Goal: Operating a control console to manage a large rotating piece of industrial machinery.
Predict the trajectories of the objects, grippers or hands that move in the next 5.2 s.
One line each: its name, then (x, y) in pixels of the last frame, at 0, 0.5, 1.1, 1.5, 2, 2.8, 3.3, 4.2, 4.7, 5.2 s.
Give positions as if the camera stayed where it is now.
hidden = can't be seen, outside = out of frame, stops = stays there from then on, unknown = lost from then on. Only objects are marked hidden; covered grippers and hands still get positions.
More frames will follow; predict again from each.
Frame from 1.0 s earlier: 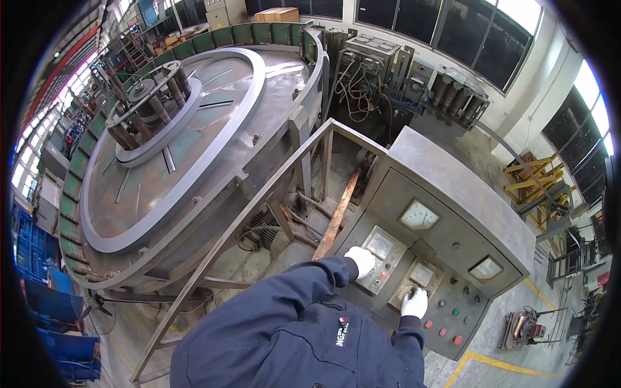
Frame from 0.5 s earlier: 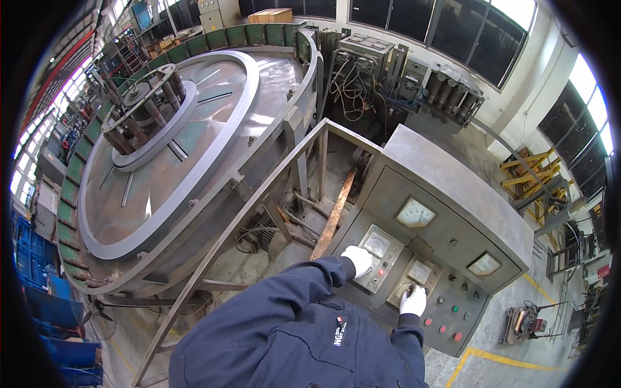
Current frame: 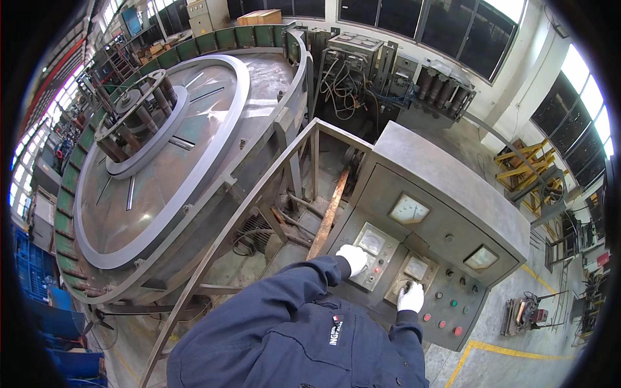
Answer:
black control knob on grey meter panel: (363, 266) (356, 268) (351, 261) (352, 262) (356, 267) (362, 267) (361, 266) (360, 266) (359, 266) (353, 263)

